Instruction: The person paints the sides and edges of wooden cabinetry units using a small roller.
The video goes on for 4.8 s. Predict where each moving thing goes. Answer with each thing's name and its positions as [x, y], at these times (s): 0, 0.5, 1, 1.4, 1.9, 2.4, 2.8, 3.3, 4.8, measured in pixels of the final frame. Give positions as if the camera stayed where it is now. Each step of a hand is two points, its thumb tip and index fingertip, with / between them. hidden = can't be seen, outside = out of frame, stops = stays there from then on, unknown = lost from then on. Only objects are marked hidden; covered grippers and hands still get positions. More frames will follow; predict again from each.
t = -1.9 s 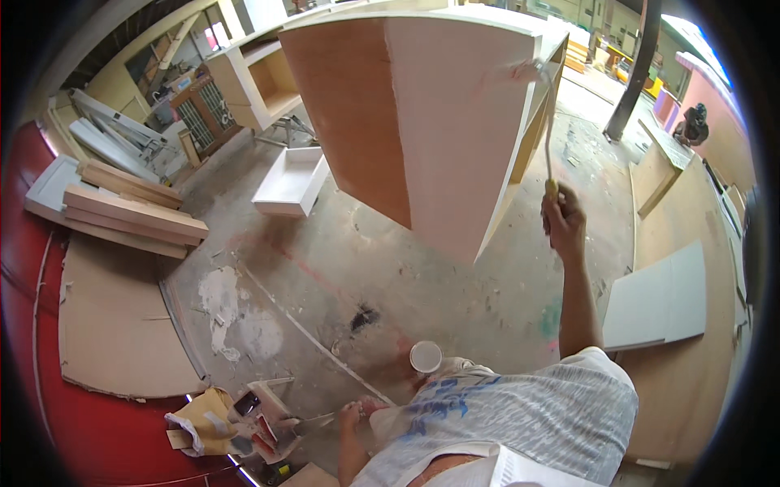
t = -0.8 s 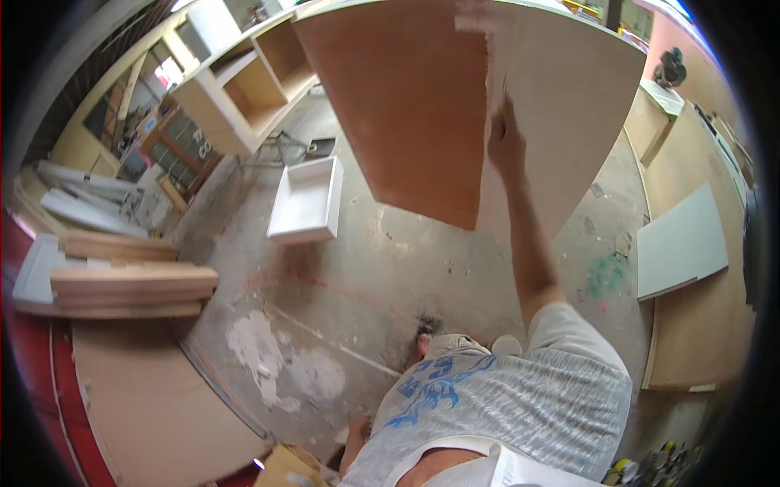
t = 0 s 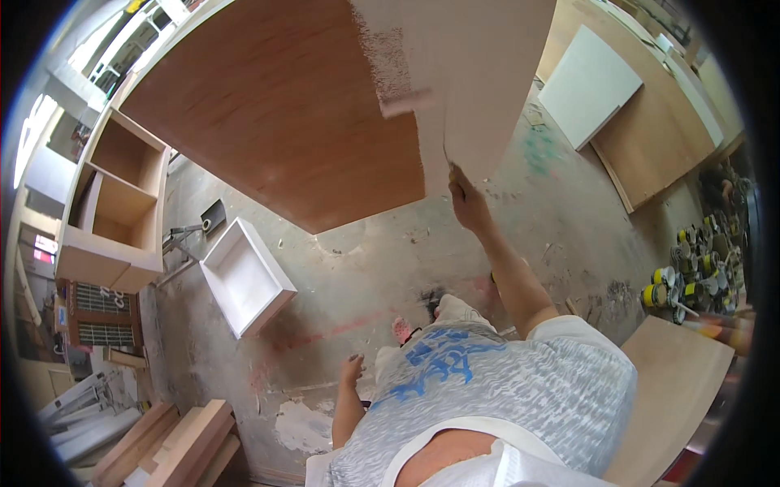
small paint roller with yellow handle: [445, 144] [502, 209] [535, 284] [521, 271] [516, 273] [519, 269] [521, 272] [529, 284] [430, 16]
left hand: [363, 357]/[360, 355] [345, 363]/[346, 364] [341, 367]/[337, 371] [378, 367]/[374, 370] [396, 364]/[394, 369] [394, 360]/[388, 365] [406, 363]/[400, 365] [397, 366]/[393, 368] [361, 389]/[361, 388]
right hand: [455, 180]/[454, 161] [500, 242]/[507, 236] [530, 310]/[530, 312] [524, 282]/[523, 282] [520, 283]/[518, 284] [524, 279]/[523, 280] [524, 282]/[523, 283] [519, 302]/[520, 304] [442, 65]/[444, 44]

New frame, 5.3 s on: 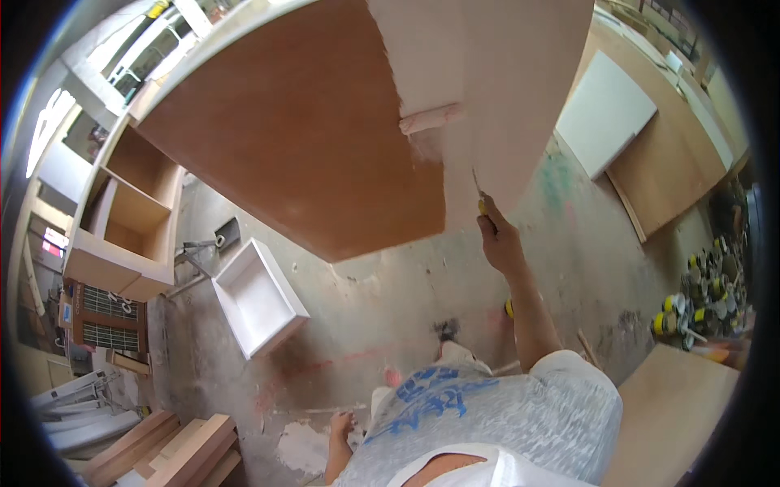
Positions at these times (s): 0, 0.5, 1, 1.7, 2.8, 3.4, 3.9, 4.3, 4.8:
small paint roller with yellow handle: [474, 173] [465, 241] [460, 243] [467, 89] [434, 221] [438, 255] [435, 245] [427, 183] [412, 77]
left hand: [351, 411]/[352, 410] [364, 419]/[360, 418] [377, 443]/[373, 441] [356, 413]/[356, 410] [337, 425]/[337, 426] [141, 386]/[139, 363] [156, 380]/[146, 373] [165, 376]/[152, 372] [146, 379]/[129, 378]
right hand: [483, 217]/[485, 194] [470, 264]/[470, 250] [464, 257]/[463, 256] [478, 142]/[483, 119] [442, 254]/[442, 237] [440, 266]/[438, 268] [441, 268]/[442, 259] [432, 237]/[438, 213] [418, 138]/[422, 101]

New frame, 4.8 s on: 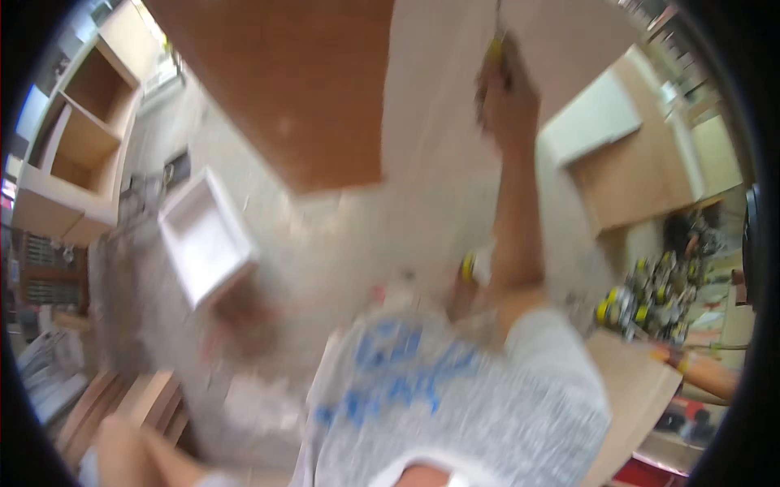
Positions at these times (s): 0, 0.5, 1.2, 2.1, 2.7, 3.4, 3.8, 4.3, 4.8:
small paint roller with yellow handle: [498, 18] [437, 174] [426, 204] [437, 197] [498, 93] [516, 101] [461, 183] [444, 199] [499, 148]
left hand: [92, 339]/[74, 340] [293, 374]/[268, 371] [311, 377]/[295, 374] [307, 358]/[296, 355] [309, 365]/[300, 361] [322, 374]/[320, 374] [334, 375]/[323, 373] [355, 388]/[340, 385] [326, 360]/[319, 358]
right hand: [486, 71]/[496, 42] [439, 216]/[443, 197] [430, 218]/[427, 215] [441, 214]/[437, 210] [498, 142]/[499, 123] [514, 144]/[518, 128] [466, 212]/[465, 202] [445, 216]/[445, 217] [503, 191]/[503, 179]

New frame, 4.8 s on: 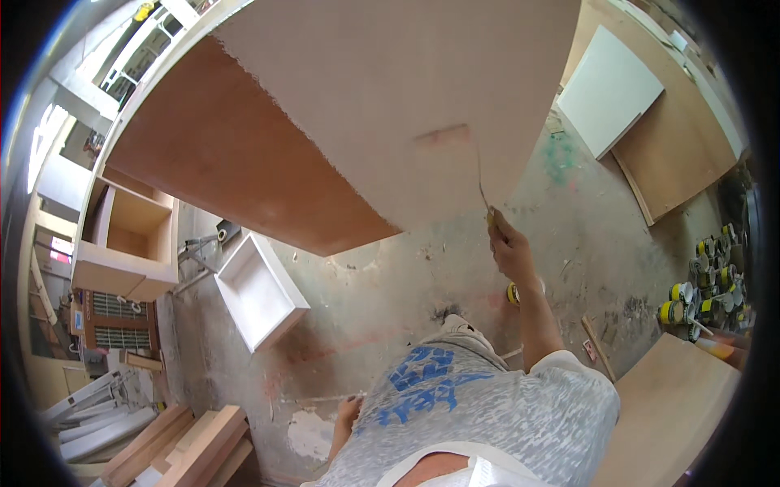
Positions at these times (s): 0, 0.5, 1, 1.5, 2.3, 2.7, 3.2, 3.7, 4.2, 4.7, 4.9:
small paint roller with yellow handle: [479, 180] outside [357, 137] [307, 65] [401, 214] [419, 247] [413, 229] [318, 105] [401, 122] [425, 157] [431, 150]
left hand: [362, 397]/[357, 395] [366, 386]/[362, 384] [366, 410]/[366, 409] [364, 409]/[365, 406] [357, 424]/[354, 422] [370, 434]/[366, 433] [370, 410]/[368, 407] [344, 379]/[344, 377] [346, 391]/[346, 389] [341, 383]/[340, 381] [340, 380]/[338, 378]
right hand: [491, 229]/[492, 213] [472, 71]/[476, 33] [371, 187]/[369, 150] [325, 127]/[332, 84] [411, 260]/[412, 238] [422, 270]/[423, 258] [418, 266]/[423, 253] [335, 162]/[339, 121] [409, 187]/[416, 159] [431, 213]/[435, 187] [434, 201]/[439, 174]

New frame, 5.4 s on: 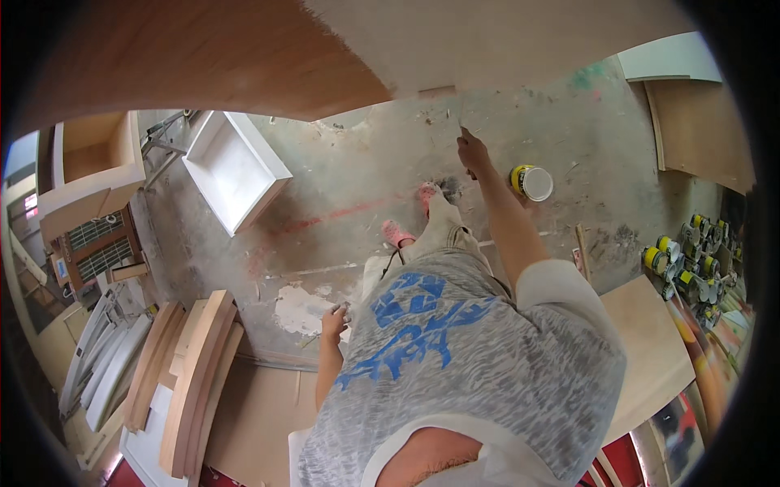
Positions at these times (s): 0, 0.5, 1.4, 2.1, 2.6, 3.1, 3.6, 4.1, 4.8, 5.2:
small paint roller with yellow handle: [459, 116] [512, 83] [533, 58] [560, 49] [498, 108] [542, 94] hidden [570, 220] [556, 209] [542, 184]
left hand: [345, 307]/[340, 303] [359, 271]/[355, 266] [363, 297]/[362, 297] [359, 275]/[356, 272] [370, 293]/[361, 289] [385, 283]/[377, 279] [383, 266]/[378, 262] [393, 284]/[389, 283] [443, 252]/[435, 250] [413, 249]/[409, 250]
right hand: [459, 143]/[460, 134] [517, 137]/[517, 115] [528, 109]/[533, 83] [553, 107]/[562, 83] [500, 144]/[500, 127] [546, 135]/[543, 118] unknown

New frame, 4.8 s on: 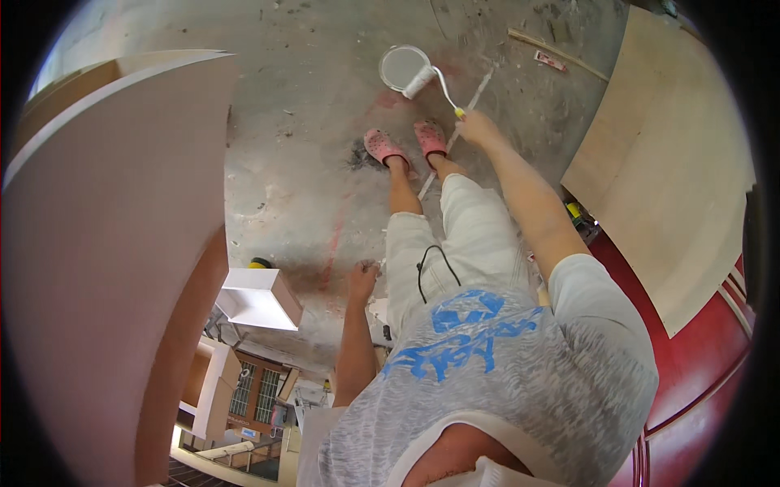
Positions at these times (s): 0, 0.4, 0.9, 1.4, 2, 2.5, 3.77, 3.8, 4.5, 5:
small paint roller with yellow handle: [441, 85] [412, 65] [422, 65] [408, 67] [418, 67] [418, 68] [160, 437] [156, 443] [140, 425] [162, 397]
left hand: [376, 265]/[373, 264] [361, 276]/[363, 276] [355, 273]/[357, 272] [370, 263]/[371, 262] [381, 272]/[382, 270] [389, 268]/[390, 266] [364, 330]/[364, 325] [368, 334]/[368, 329] [348, 321]/[349, 317] [338, 327]/[339, 326]
right hand: [460, 124]/[463, 121] [427, 76]/[426, 74] [440, 77]/[440, 76] [424, 83]/[426, 79] [430, 84]/[433, 80] [431, 84]/[433, 79] [195, 428]/[170, 421] [187, 433]/[163, 426] [163, 418]/[144, 420] [196, 398]/[177, 386]

